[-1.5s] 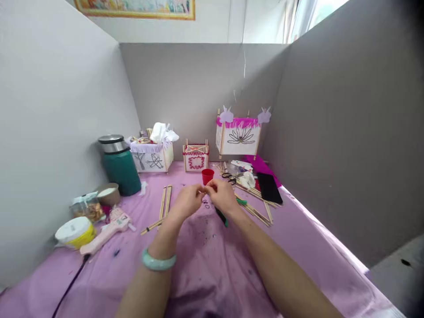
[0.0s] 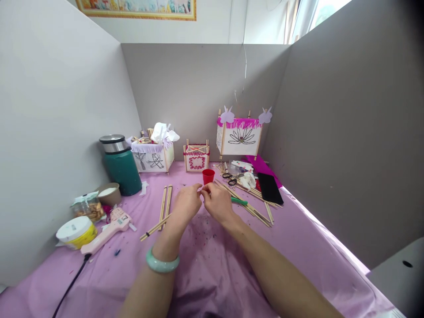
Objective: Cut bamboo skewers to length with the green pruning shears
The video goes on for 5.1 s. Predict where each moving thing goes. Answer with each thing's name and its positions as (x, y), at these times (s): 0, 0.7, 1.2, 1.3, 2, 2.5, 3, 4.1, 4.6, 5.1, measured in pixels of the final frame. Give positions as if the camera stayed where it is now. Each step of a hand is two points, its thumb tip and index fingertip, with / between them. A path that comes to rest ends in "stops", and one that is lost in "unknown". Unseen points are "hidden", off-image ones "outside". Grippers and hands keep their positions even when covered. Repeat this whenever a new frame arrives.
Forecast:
banded bamboo stick: (162, 223) (193, 188) (193, 191) (193, 191) (194, 195) (192, 195) (192, 196) (195, 187) (192, 183) (188, 195)
left hand: (198, 192)/(203, 189) (195, 167)/(197, 158) (192, 169)/(194, 163) (192, 168)/(194, 167) (199, 171)/(200, 166) (196, 172)/(198, 164) (192, 170)/(198, 165) (196, 173)/(200, 173) (167, 175)/(169, 176) (172, 198)/(169, 196)
right hand: (204, 190)/(203, 192) (192, 198)/(191, 207) (191, 202)/(195, 207) (191, 202)/(196, 207) (191, 204)/(194, 209) (191, 203)/(193, 211) (191, 203)/(192, 211) (193, 200)/(192, 208) (197, 196)/(195, 204) (195, 204)/(192, 212)

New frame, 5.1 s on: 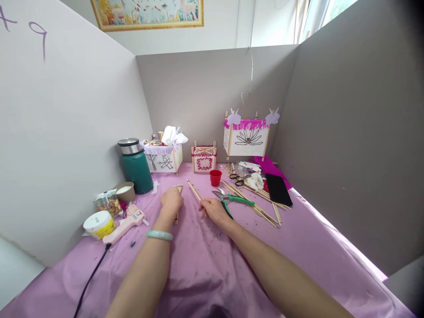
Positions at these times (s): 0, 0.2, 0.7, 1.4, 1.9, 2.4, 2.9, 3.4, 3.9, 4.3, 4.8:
banded bamboo stick: (196, 194) (201, 182) (198, 188) (203, 176) (201, 185) (205, 185) stops
banded bamboo stick: (179, 201) (183, 186) (178, 204) (195, 180) (198, 185) (203, 185) (202, 187) (200, 187) (203, 189) (205, 189) (200, 189)
banded bamboo stick: (176, 219) (176, 219) (176, 211) (192, 182) (195, 185) (193, 185) (183, 213) (188, 218) stops
banded bamboo stick: (170, 203) (170, 203) (172, 213) (189, 183) (192, 185) (187, 184) (176, 215) (171, 202) stops
left hand: (180, 197)/(178, 196) (182, 185)/(183, 188) (181, 197)/(174, 195) (196, 178)/(192, 178) (202, 184)/(200, 183) (199, 184)/(198, 181) (186, 191)/(179, 188) (207, 171)/(207, 170) stops
right hand: (202, 203)/(200, 210) (202, 195)/(198, 198) (198, 200)/(197, 208) (200, 196)/(199, 197) (202, 204)/(202, 206) stops

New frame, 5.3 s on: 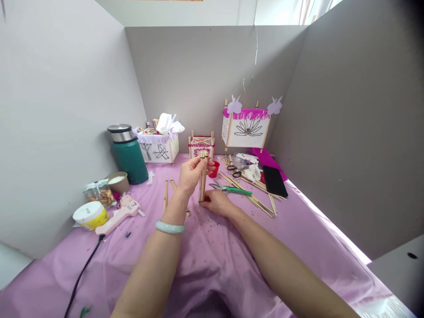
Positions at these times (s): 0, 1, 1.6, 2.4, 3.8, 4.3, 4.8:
right hand: (202, 204)/(203, 204) (201, 204)/(203, 203) (201, 203)/(202, 203) (202, 204)/(202, 203) (202, 154)/(204, 158) (206, 157)/(204, 162) (206, 154)/(206, 157)

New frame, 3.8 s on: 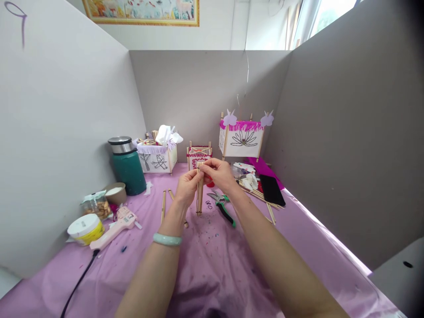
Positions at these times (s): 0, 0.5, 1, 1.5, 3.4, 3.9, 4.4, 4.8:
left hand: (205, 171)/(207, 172) (205, 172)/(202, 168) (206, 171)/(202, 168) (204, 171)/(199, 170) (204, 171)/(201, 171) (205, 172)/(203, 170) (201, 173)/(200, 173) (201, 167)/(201, 165)
right hand: (200, 165)/(201, 169) (204, 168)/(202, 172) (203, 165)/(203, 168) (203, 171)/(201, 169) (200, 169)/(198, 166) (202, 167)/(201, 166) (195, 184)/(192, 186) (195, 185)/(193, 188)

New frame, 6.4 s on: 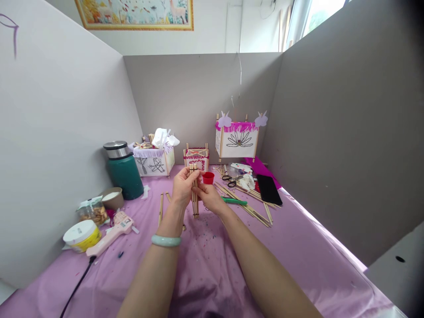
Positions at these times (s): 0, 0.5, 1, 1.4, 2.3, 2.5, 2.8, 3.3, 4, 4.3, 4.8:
right hand: (191, 188)/(190, 192) (191, 188)/(189, 191) (191, 188)/(190, 193) (191, 188)/(190, 193) (190, 189)/(191, 195) (192, 189)/(191, 196) (193, 210)/(195, 210) (195, 212)/(196, 212) (195, 212)/(196, 212) (191, 206)/(193, 207) (191, 200)/(192, 204)

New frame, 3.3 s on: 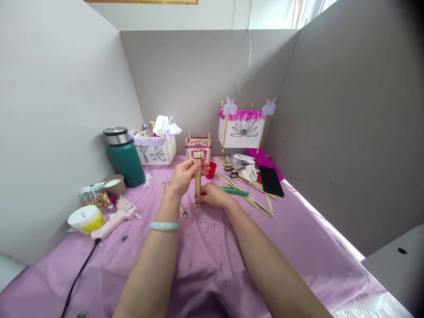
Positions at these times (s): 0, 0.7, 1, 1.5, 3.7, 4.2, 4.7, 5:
right hand: (197, 201)/(198, 201) (197, 201)/(198, 201) (193, 195)/(195, 195) (194, 189)/(194, 193) stops

